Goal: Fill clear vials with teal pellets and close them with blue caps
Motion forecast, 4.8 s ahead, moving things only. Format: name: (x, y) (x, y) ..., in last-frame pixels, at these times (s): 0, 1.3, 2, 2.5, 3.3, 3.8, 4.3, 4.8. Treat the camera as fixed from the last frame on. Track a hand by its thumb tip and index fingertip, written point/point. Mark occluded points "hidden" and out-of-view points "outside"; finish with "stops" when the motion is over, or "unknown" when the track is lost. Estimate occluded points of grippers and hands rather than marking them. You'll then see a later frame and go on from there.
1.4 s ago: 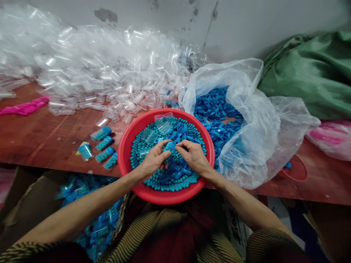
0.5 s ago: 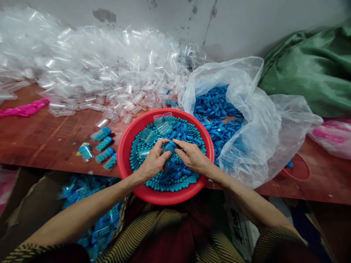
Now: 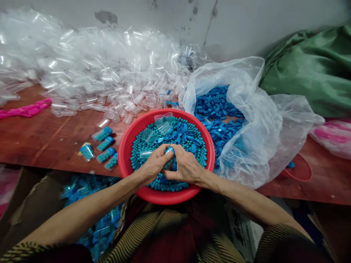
clear plastic vial: (169, 156) (109, 136) (118, 133) stops
blue cap: (169, 151) (110, 132) (119, 128) stops
clear plastic vial: (146, 154) (146, 154) hidden hidden (170, 150) (158, 146) (153, 146) (148, 146)
left hand: (178, 152)/(176, 148) (112, 136)/(110, 126) (152, 154)/(154, 158) (173, 157)/(172, 155) (174, 153)/(169, 149) (162, 146)/(159, 145) (159, 147)/(155, 143) (157, 145)/(153, 143)
right hand: (163, 169)/(167, 146) (165, 160)/(160, 151) (175, 154)/(170, 143) (183, 152)/(178, 145) (175, 153)/(171, 148) (184, 148)/(184, 150) (159, 163)/(163, 164) (162, 158)/(172, 158)

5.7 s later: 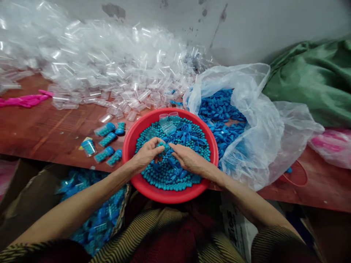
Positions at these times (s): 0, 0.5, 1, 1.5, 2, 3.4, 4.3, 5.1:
clear plastic vial: (162, 148) (169, 151) (169, 149) (169, 149) (168, 149) (167, 150) (168, 151) (108, 128)
blue cap: (167, 147) (173, 148) (173, 146) (171, 145) (171, 145) (169, 147) (170, 146) (112, 125)
left hand: (169, 148)/(165, 145) (174, 152)/(170, 150) (173, 151)/(172, 143) (172, 149)/(172, 139) (172, 153)/(172, 139) (173, 153)/(172, 144) (177, 152)/(174, 141) (117, 129)/(115, 121)
right hand: (172, 155)/(166, 147) (176, 157)/(170, 148) (176, 149)/(170, 143) (175, 147)/(171, 147) (175, 147)/(171, 147) (174, 152)/(168, 152) (162, 168)/(168, 137) (167, 157)/(165, 151)

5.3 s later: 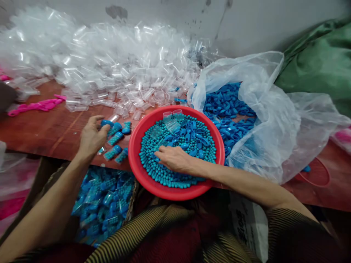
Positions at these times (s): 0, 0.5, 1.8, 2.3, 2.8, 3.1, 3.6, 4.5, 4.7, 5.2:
clear plastic vial: (106, 126) (115, 127) stops
blue cap: (110, 124) (119, 126) stops
clear plastic vial: hidden hidden (178, 146) (178, 157) (167, 153) (167, 152) (165, 151) (173, 146) (169, 147) (169, 147)
blue cap: hidden hidden hidden hidden hidden hidden hidden hidden (183, 136) (171, 144)
left hand: (111, 126)/(108, 117) (156, 146)/(164, 146) (182, 147)/(176, 146) (182, 161)/(178, 159) (175, 155)/(169, 154) (172, 154)/(168, 151) (174, 150)/(168, 149) (176, 149)/(172, 147) (175, 148)/(171, 146) (175, 150)/(174, 140)
right hand: (161, 159)/(160, 157) (171, 161)/(167, 163) (193, 148)/(188, 145) (183, 162)/(185, 162) unknown

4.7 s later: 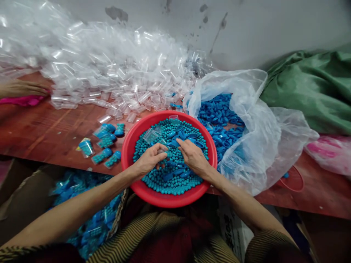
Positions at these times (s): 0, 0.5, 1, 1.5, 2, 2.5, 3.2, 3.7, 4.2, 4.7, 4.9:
clear plastic vial: (165, 152) (165, 152) (164, 154) (167, 150) (166, 153) (124, 135) hidden hidden hidden hidden hidden
blue cap: (180, 141) (168, 149) (166, 151) (168, 147) (167, 148) (130, 133) hidden hidden hidden hidden hidden
left hand: (172, 154)/(167, 150) (172, 156)/(170, 145) (171, 155)/(169, 149) (172, 154)/(170, 144) (173, 153)/(171, 148) (133, 139)/(132, 131) (165, 144)/(159, 146) (167, 147)/(165, 147) (177, 147)/(174, 144) (175, 145)/(171, 145) (172, 147)/(167, 145)
right hand: (178, 149)/(173, 143) (172, 149)/(171, 153) (172, 158)/(168, 159) (172, 151)/(169, 139) (161, 167)/(166, 144) (167, 160)/(166, 147) (168, 165)/(167, 167) (176, 163)/(177, 162) (178, 164)/(178, 162) (175, 168)/(179, 165) (169, 168)/(171, 165)

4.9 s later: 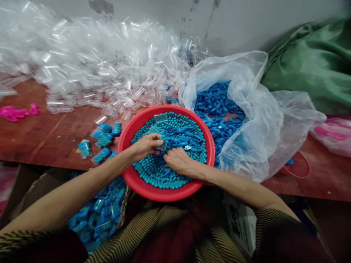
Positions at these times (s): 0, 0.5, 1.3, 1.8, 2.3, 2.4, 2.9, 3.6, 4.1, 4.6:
clear plastic vial: (161, 144) (161, 144) (165, 148) (167, 147) (166, 149) (165, 150) (164, 148) (165, 152) (131, 155) hidden
blue cap: hidden (170, 150) (168, 144) (170, 143) (169, 146) (166, 147) (165, 145) (166, 146) (135, 153) hidden
left hand: (167, 142)/(162, 140) (165, 144)/(164, 142) (171, 150)/(169, 144) (171, 151)/(171, 144) (171, 150)/(171, 140) (171, 150)/(170, 143) (170, 148)/(168, 142) (173, 147)/(169, 144) (137, 156)/(139, 148) unknown
right hand: (166, 163)/(168, 160) (176, 155)/(174, 156) (176, 149)/(169, 144) (173, 145)/(169, 143) (173, 150)/(170, 153) (172, 151)/(169, 154) (175, 142)/(172, 130) (160, 165)/(163, 140) (164, 167)/(163, 144) (168, 163)/(165, 156)

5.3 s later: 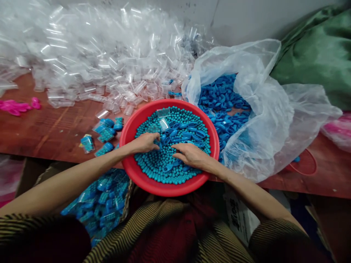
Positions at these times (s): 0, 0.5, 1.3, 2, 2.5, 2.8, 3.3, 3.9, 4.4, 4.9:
clear plastic vial: (157, 141) (157, 152) (164, 157) (178, 140) (152, 130) (143, 136) (146, 136) (161, 154) (162, 143) (154, 143)
left hand: (159, 148)/(159, 143) (161, 150)/(159, 148) (167, 161)/(165, 159) (179, 143)/(175, 141) (150, 128)/(151, 124) (143, 129)/(144, 127) (145, 130)/(146, 127) (151, 150)/(158, 145) (164, 143)/(160, 141) (162, 138)/(159, 139)
right hand: (173, 156)/(169, 148) (173, 156)/(170, 148) (175, 156)/(173, 152) (182, 144)/(177, 136) (159, 136)/(154, 133) (153, 151)/(148, 155) (152, 142)/(148, 144) (161, 152)/(160, 153) (168, 140)/(168, 144) (176, 158)/(176, 156)

